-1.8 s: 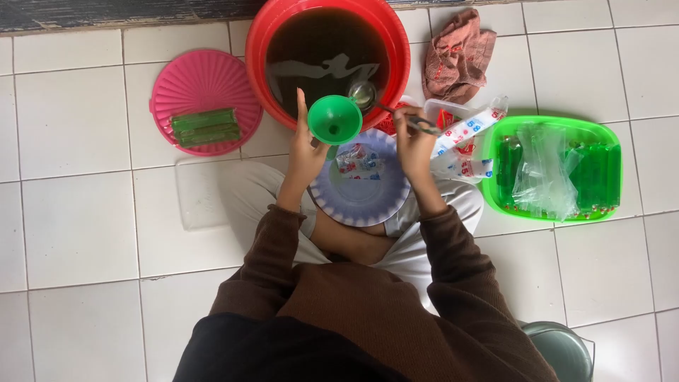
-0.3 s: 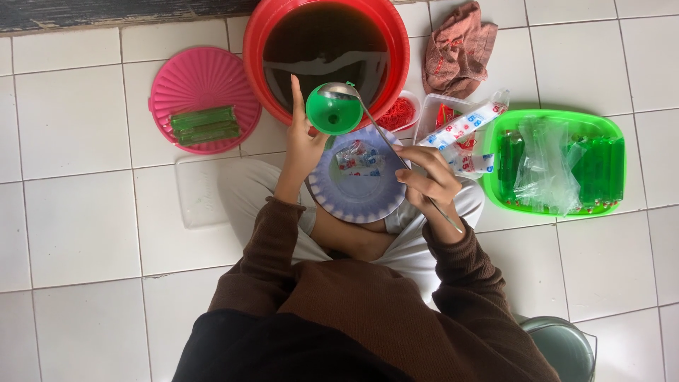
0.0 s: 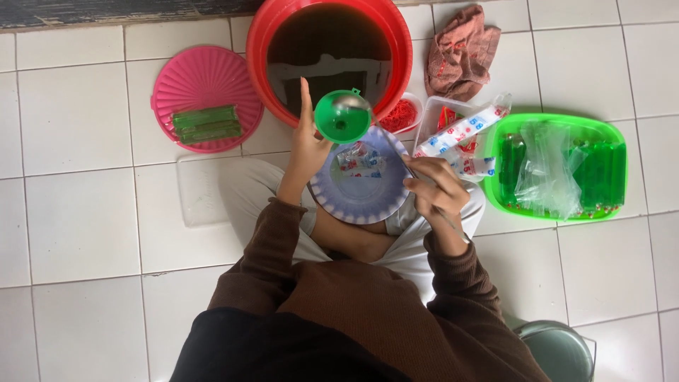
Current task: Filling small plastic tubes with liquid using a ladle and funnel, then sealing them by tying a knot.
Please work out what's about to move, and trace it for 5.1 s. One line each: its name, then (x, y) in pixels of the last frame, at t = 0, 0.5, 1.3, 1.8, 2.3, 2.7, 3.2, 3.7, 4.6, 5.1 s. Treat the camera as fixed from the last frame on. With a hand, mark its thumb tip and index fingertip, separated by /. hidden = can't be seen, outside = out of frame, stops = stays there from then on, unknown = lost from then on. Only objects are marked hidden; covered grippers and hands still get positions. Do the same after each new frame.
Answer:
green plastic funnel: (343, 117) (347, 124) (371, 167) (415, 153) (369, 184) (369, 184) (369, 184) (369, 184) hidden hidden
small metal ladle: (395, 151) (441, 141) (382, 225) stops
clear plastic tube of green liquid: (337, 170) (340, 172) (340, 173) (339, 173) (367, 165) (368, 176) (367, 182) (379, 189) (378, 192) (372, 183)
left hand: (343, 125)/(300, 78) (340, 128)/(311, 89) (351, 164)/(351, 132) (366, 169)/(348, 132) (373, 167)/(352, 129) (382, 160)/(369, 115) (362, 159)/(362, 155) (384, 170)/(386, 160) (386, 159)/(381, 164) (366, 147)/(369, 151)
right hand: (416, 183)/(402, 182) (450, 168)/(438, 167) (381, 187)/(378, 182) (415, 171)/(422, 172) (375, 174)/(376, 162) (369, 159)/(365, 156) (358, 162)/(359, 161) (372, 160)/(374, 157) (383, 166)/(356, 171) (377, 170)/(355, 165)

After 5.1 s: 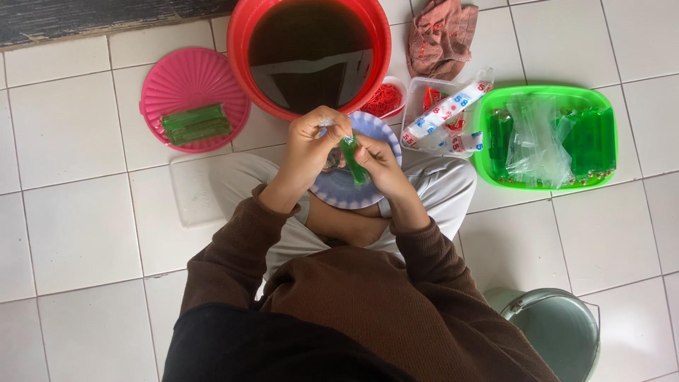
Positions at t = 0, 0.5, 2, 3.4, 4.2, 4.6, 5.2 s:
clear plastic tube of green liquid: (353, 158) (355, 165) (358, 169) (364, 127) (353, 154) (338, 168) (340, 207)
red rubber band: hidden hidden hidden hidden (359, 128) (363, 123) (360, 164)
left hand: (343, 121)/(346, 126) (354, 133)/(353, 141) (354, 126)/(353, 135) (374, 101)/(375, 108) (355, 131)/(353, 128) (332, 127)/(332, 131) (354, 153)/(351, 149)
right hand: (357, 146)/(337, 144) (350, 172)/(348, 162) (364, 144)/(340, 169) (388, 100)/(390, 100) (358, 125)/(358, 126) (420, 90)/(412, 92) (395, 157)/(393, 166)

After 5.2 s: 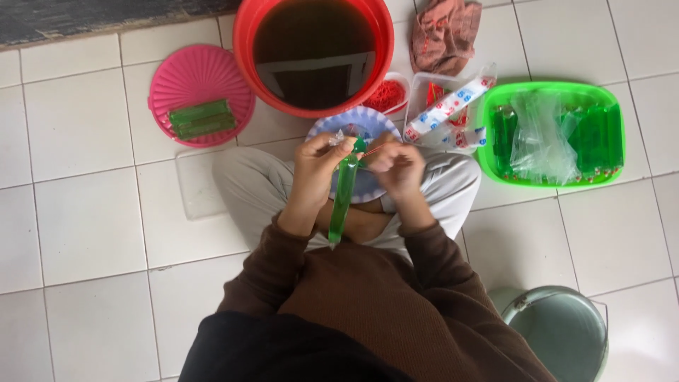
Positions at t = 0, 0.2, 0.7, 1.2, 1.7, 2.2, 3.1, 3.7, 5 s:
clear plastic tube of green liquid: (343, 195) (363, 173) (353, 187) (352, 205) (364, 197) (372, 179) (342, 181) (326, 183) (336, 138)
red rubber band: (363, 156) (371, 166) (368, 161) (355, 168) hidden hidden hidden (336, 158) (358, 168)
left hand: (356, 140)/(354, 137) (358, 140)/(355, 147) (353, 158)/(348, 161) (352, 157)/(350, 156) (358, 149)/(357, 146) (371, 152)/(366, 155) (352, 147)/(353, 146) (320, 141)/(311, 155) (354, 165)/(360, 160)
right hand: (398, 148)/(396, 158) (409, 176)/(395, 184) (383, 150)/(376, 159) (356, 174)/(355, 179) (327, 193)/(329, 198) (361, 203)/(353, 211) (337, 178)/(336, 177) (357, 165)/(348, 180) (357, 170)/(363, 170)

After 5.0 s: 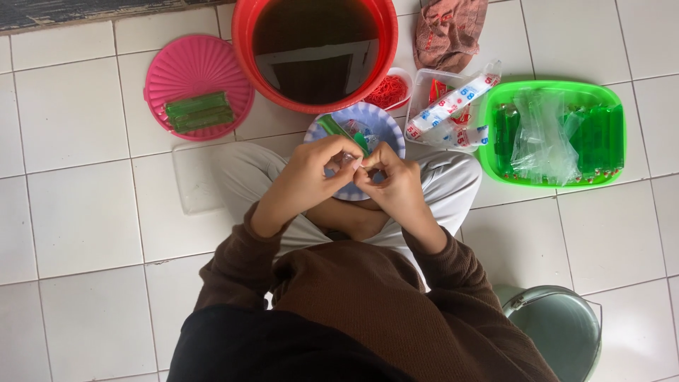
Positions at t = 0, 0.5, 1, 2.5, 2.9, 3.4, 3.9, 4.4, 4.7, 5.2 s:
clear plastic tube of green liquid: (337, 134) (355, 148) (362, 146) (368, 123) (370, 141) (351, 143) (351, 142) (337, 130) (362, 179) (364, 202)
red rubber band: (360, 164) (354, 165) (366, 160) (389, 106) (387, 109) (360, 127) (361, 125) (354, 144) (349, 157) (354, 172)
left hand: (355, 162)/(362, 157) (352, 166)/(349, 162) (368, 178)/(363, 158) (362, 118)/(372, 123) (364, 127)/(376, 128) (353, 136)/(342, 135) (353, 138)/(345, 137) (333, 126)/(349, 134) (342, 150)/(343, 157) (354, 158)/(355, 164)
right hand: (358, 166)/(365, 167) (350, 173)/(355, 169) (356, 167)/(360, 159) (385, 114)/(405, 88) (380, 121)/(402, 91) (358, 130)/(383, 107) (368, 126)/(372, 117) (384, 147)/(376, 127) (389, 143)/(373, 157) (373, 177)/(376, 143)

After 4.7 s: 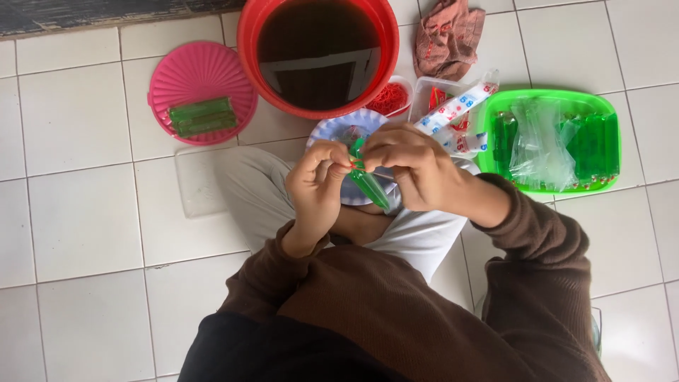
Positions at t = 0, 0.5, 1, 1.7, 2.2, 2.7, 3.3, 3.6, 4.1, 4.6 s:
clear plastic tube of green liquid: (367, 185) (368, 207) (327, 150) (346, 159) (344, 152) (348, 162) (357, 171) (340, 185) (331, 216) (335, 215)
red rubber band: (355, 162) (360, 178) (337, 155) (342, 153) (350, 155) (357, 157) (375, 163) (368, 160) (369, 170) (370, 176)
left hand: (347, 156)/(349, 163) (359, 164)/(360, 170) (321, 150)/(335, 154) (330, 154)/(313, 143) (338, 155)/(328, 154) (344, 156)/(330, 154) (372, 172)/(375, 153) (367, 163)/(366, 161) (373, 176)/(368, 185) (370, 172)/(377, 186)
right hand: (394, 150)/(378, 163) (378, 183)/(381, 149) (342, 160)/(353, 134) (346, 158)/(362, 138) (354, 153)/(346, 161) (360, 163)/(355, 170) (374, 161)/(383, 162) (374, 153)/(367, 159) (390, 172)/(371, 165) (374, 173)/(373, 169)

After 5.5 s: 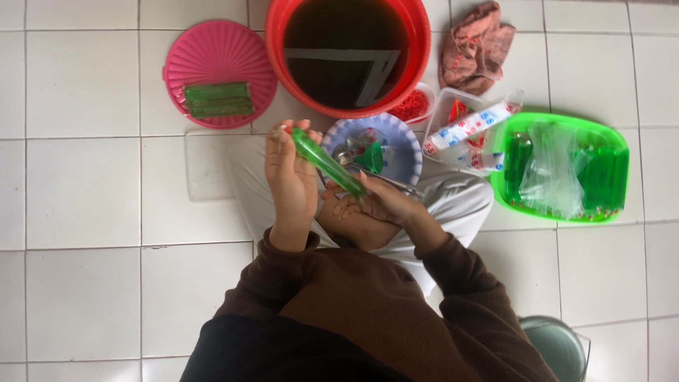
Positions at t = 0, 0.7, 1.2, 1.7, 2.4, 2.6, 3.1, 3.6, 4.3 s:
small metal ladle: (378, 176) (378, 176) (378, 176) (378, 176) (378, 176) (378, 176) (378, 176) (378, 176) (395, 169)
clear plastic tube of green liquid: (325, 161) (222, 111) (220, 108) (213, 107) stops
left hand: (280, 134)/(290, 126) (186, 120)/(177, 117) (208, 117)/(191, 107) (240, 117)/(224, 99) (354, 187)/(357, 170) (359, 191)/(361, 175) (344, 181)/(346, 165) (346, 179)/(344, 165) (384, 166)/(389, 155)
right hand: (360, 172)/(328, 182) (262, 114)/(268, 112) (260, 113)/(260, 101) (292, 129)/(284, 121) (355, 189)/(356, 182) (349, 197)/(349, 188) (331, 189)/(336, 189) (337, 189)/(340, 190) (360, 199)/(368, 200)

